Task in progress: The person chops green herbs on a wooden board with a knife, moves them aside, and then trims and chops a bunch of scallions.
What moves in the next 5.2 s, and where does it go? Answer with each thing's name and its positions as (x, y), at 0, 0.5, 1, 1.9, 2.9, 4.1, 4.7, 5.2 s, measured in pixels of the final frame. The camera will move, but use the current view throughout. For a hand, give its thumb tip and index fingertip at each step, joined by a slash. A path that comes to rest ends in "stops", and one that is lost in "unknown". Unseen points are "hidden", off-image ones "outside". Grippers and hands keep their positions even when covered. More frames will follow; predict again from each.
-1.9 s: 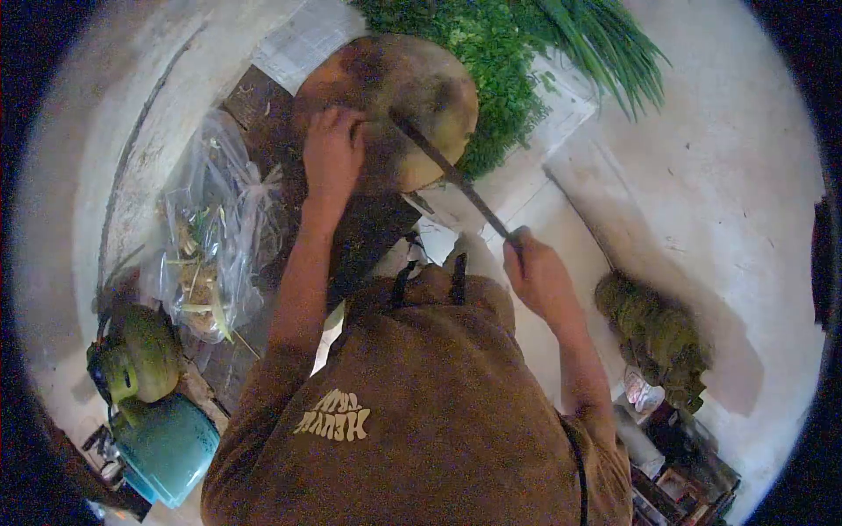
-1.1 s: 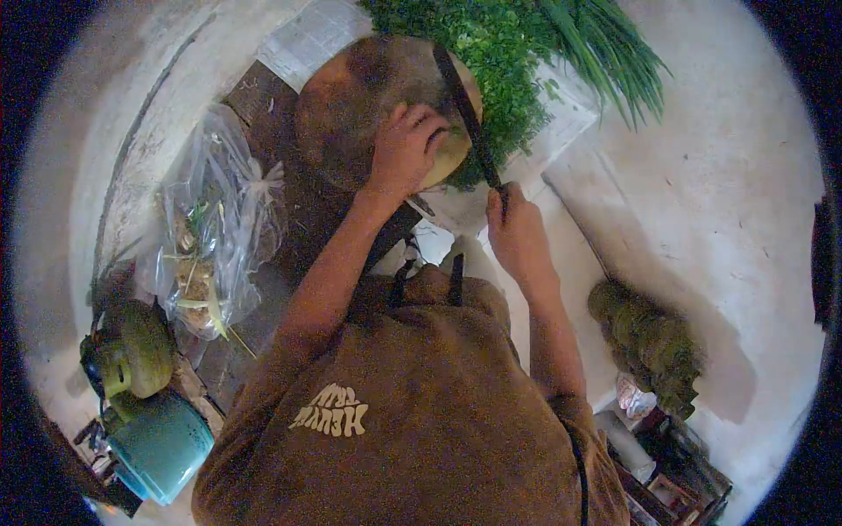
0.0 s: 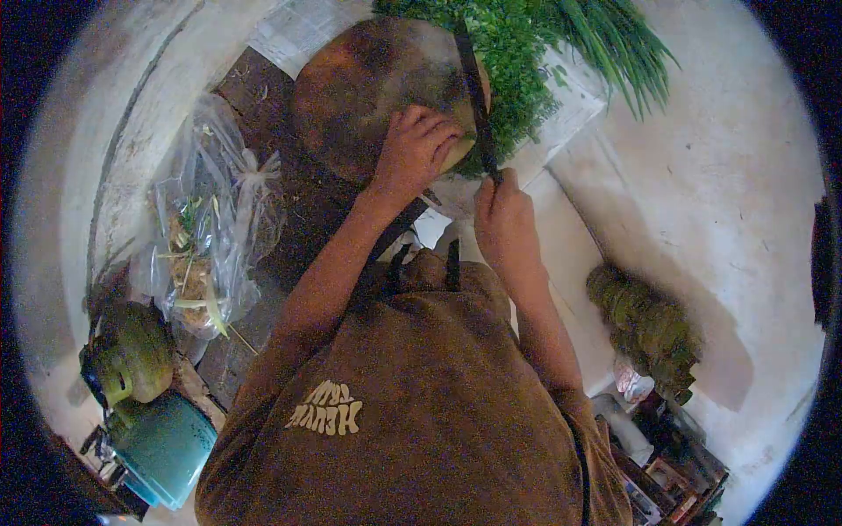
large knife with a black handle: (479, 103) (477, 98) (474, 94) (473, 101) (474, 98) (465, 83) (464, 100) (460, 101)
right hand: (485, 180)/(494, 188) (480, 177)/(493, 183) (479, 175)/(490, 182) (473, 179)/(481, 189) (485, 173)/(491, 179) (478, 157)/(485, 164) (472, 177)/(478, 187) (464, 176)/(473, 184)

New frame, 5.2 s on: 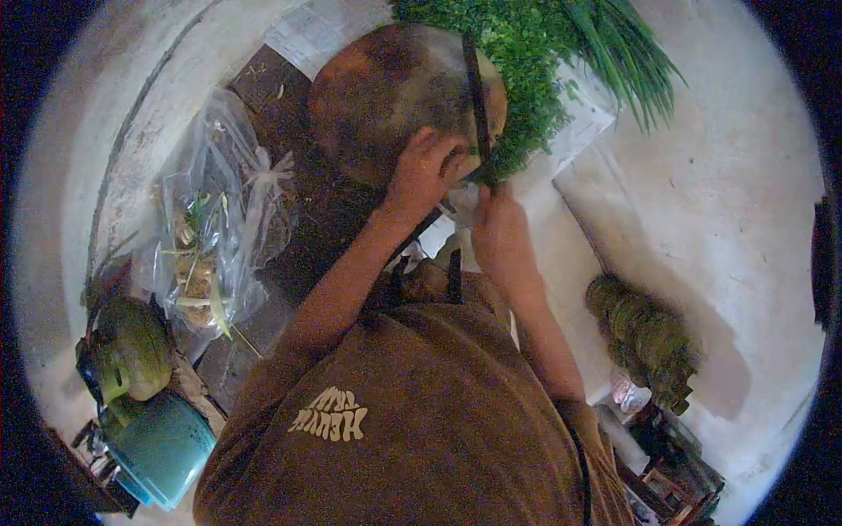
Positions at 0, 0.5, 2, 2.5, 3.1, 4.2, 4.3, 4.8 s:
large knife with a black handle: (479, 110) (483, 110) (472, 98) (473, 96) (464, 111) (455, 99) (466, 79) (451, 157)
left hand: (459, 159)/(459, 144) (456, 158)/(461, 148) (452, 155)/(449, 142) (454, 157)/(451, 139) (448, 160)/(443, 146) (448, 156)/(445, 149) (452, 138)/(453, 129) (333, 179)/(334, 148)
right hand: (480, 185)/(488, 193) (491, 186)/(499, 191) (477, 173)/(495, 174) (488, 166)/(498, 170) (472, 191)/(484, 195) (461, 157)/(472, 163) (475, 136)/(486, 144) (511, 216)/(522, 212)

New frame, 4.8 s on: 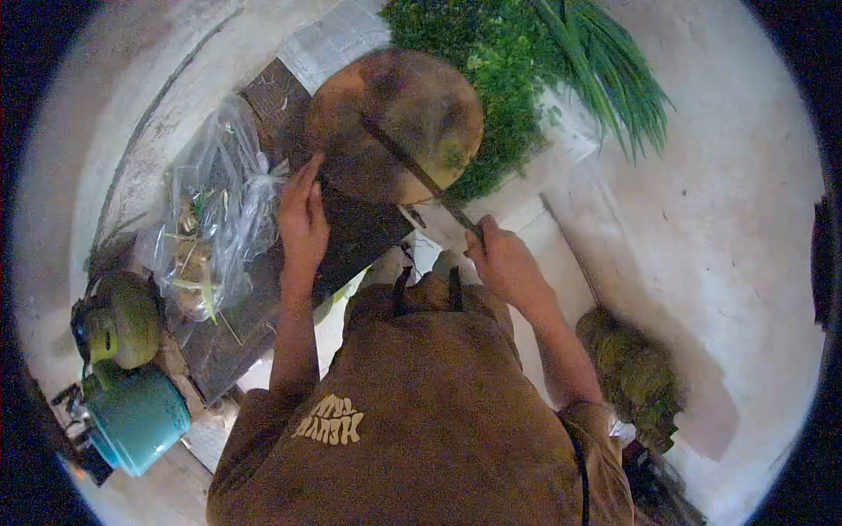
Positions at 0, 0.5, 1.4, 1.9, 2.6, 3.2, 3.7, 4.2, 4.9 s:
large knife with a black handle: (422, 175) (483, 115) (504, 88) (456, 71) (552, 77) (455, 95) (407, 95) (395, 85) (395, 85)
left hand: (314, 186)/(318, 160) (381, 251)/(386, 246) (407, 293)/(414, 286) (464, 182)/(470, 161) (503, 77)/(501, 70) (409, 53)/(402, 67) (387, 105)/(387, 98) (459, 80)/(460, 73) (620, 30)/(614, 17)
right hand: (474, 233)/(488, 231) (536, 176)/(544, 172) (564, 132)/(573, 139) (509, 106)/(506, 132) (587, 119)/(571, 131) (509, 154)/(524, 136) (444, 149)/(458, 133) (583, 138)/(585, 129) (656, 16)/(658, 8)

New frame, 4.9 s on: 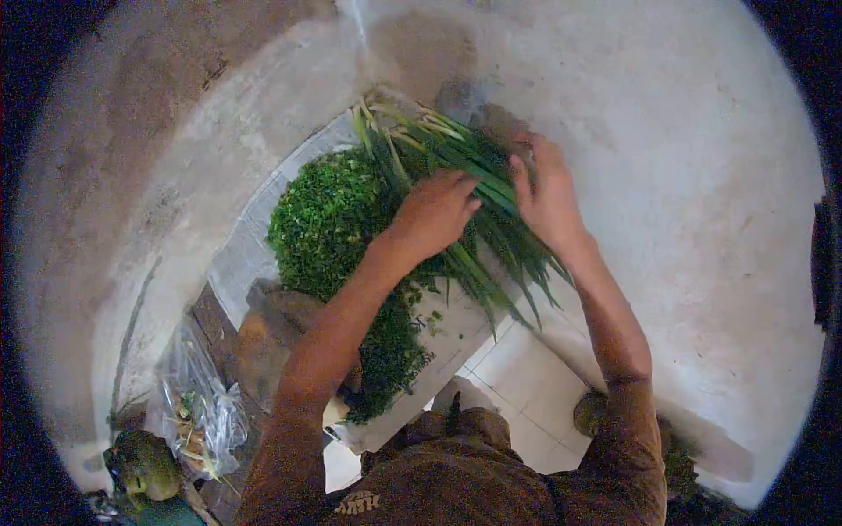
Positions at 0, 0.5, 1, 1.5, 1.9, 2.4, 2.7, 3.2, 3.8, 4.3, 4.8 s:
small bunch of scallions: hidden hidden hidden hidden (466, 179) (483, 158) (514, 152) (567, 248) outside outside outside
left hand: (477, 205)/(473, 180) (468, 168)/(454, 164) (444, 193)/(438, 180) (442, 195)/(441, 172) (447, 191)/(446, 168) (442, 189)/(433, 164) (439, 151)/(429, 129) outside unknown
right hand: (519, 161)/(523, 141) (464, 133)/(466, 125) (432, 126)/(440, 123) (421, 129)/(426, 120) (398, 136)/(409, 119) (423, 112)/(431, 100) (452, 79)/(457, 63) (532, 39)/(568, 15) unknown

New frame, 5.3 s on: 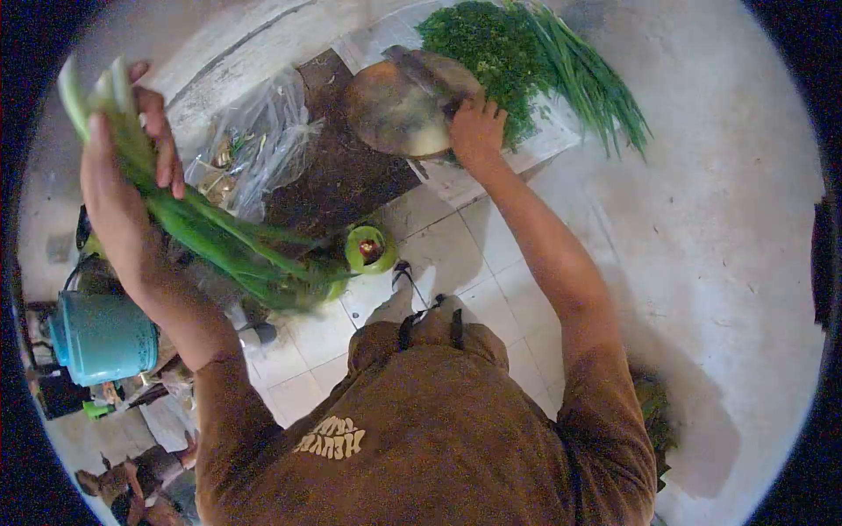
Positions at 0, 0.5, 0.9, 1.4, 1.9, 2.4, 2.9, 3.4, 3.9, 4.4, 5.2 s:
large knife with a black handle: (432, 82) (455, 60) (501, 80) (509, 91) (515, 92) (513, 90) (523, 106) (510, 95) (521, 94) (514, 91) (534, 104)
small bunch of scallions: (184, 221) (270, 117) (369, 54) (401, 30) (417, 31) (418, 25) (432, 36) (413, 28) (427, 29) (411, 19) (436, 28)
left hand: (104, 109)/(156, 66) (399, 57)/(385, 48) (483, 70)/(480, 53) (508, 66)/(502, 50) (512, 77)/(509, 62) (513, 63)/(510, 48) (520, 95)/(519, 78) (507, 66)/(504, 51) (511, 81)/(511, 65) (507, 62)/(506, 47) (516, 95)/(520, 79)
right hand: (456, 119)/(472, 106) (502, 99)/(523, 91) (530, 105)/(550, 104) (540, 114)/(559, 112) (544, 117)/(561, 114) (549, 112)/(568, 111) (547, 118)/(565, 115) (548, 121)/(567, 120) stops

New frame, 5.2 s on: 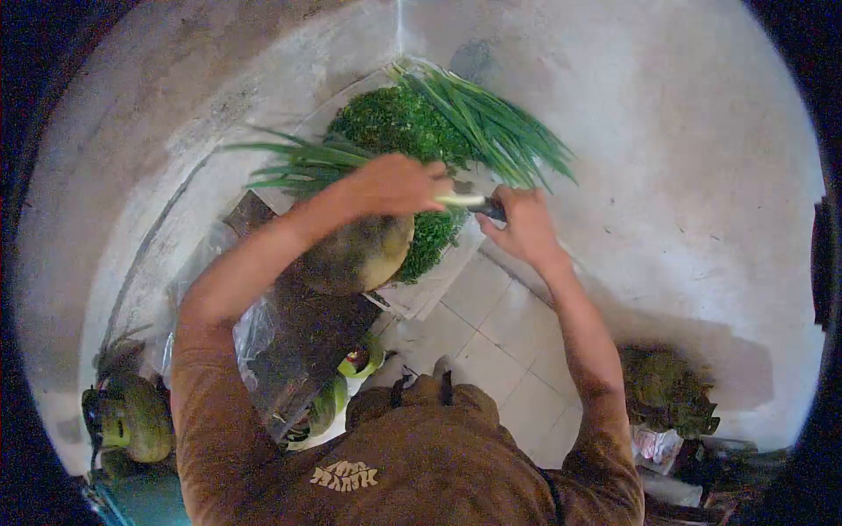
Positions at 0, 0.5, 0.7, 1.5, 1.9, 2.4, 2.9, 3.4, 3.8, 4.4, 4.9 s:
large knife with a black handle: (458, 201) (444, 203) (442, 198) (435, 206) (433, 210) (379, 252) (391, 204) (418, 189) (411, 210) (389, 217) (410, 219)
small bunch of scallions: (342, 168) (333, 164) (312, 159) (319, 169) (306, 171) (168, 218) (194, 284) (296, 255) (298, 246) (289, 259) (287, 254)
left hand: (441, 212)/(438, 190) (435, 195)/(430, 175) (417, 168)/(408, 149) (426, 188)/(418, 168) (415, 164)/(405, 145) (257, 149)/(242, 130) (258, 227)/(244, 212) (371, 235)/(364, 210) (351, 232)/(347, 202) (347, 238)/(346, 220) (347, 237)/(350, 222)
right hand: (482, 222)/(498, 209) (476, 223)/(492, 211) (486, 229)/(500, 218) (475, 233)/(492, 217) (480, 237)/(496, 225) (434, 291)/(450, 284) (430, 238)/(443, 243) (457, 239)/(459, 254) (455, 251)/(461, 255) (420, 274)/(428, 280) (439, 275)/(446, 279)

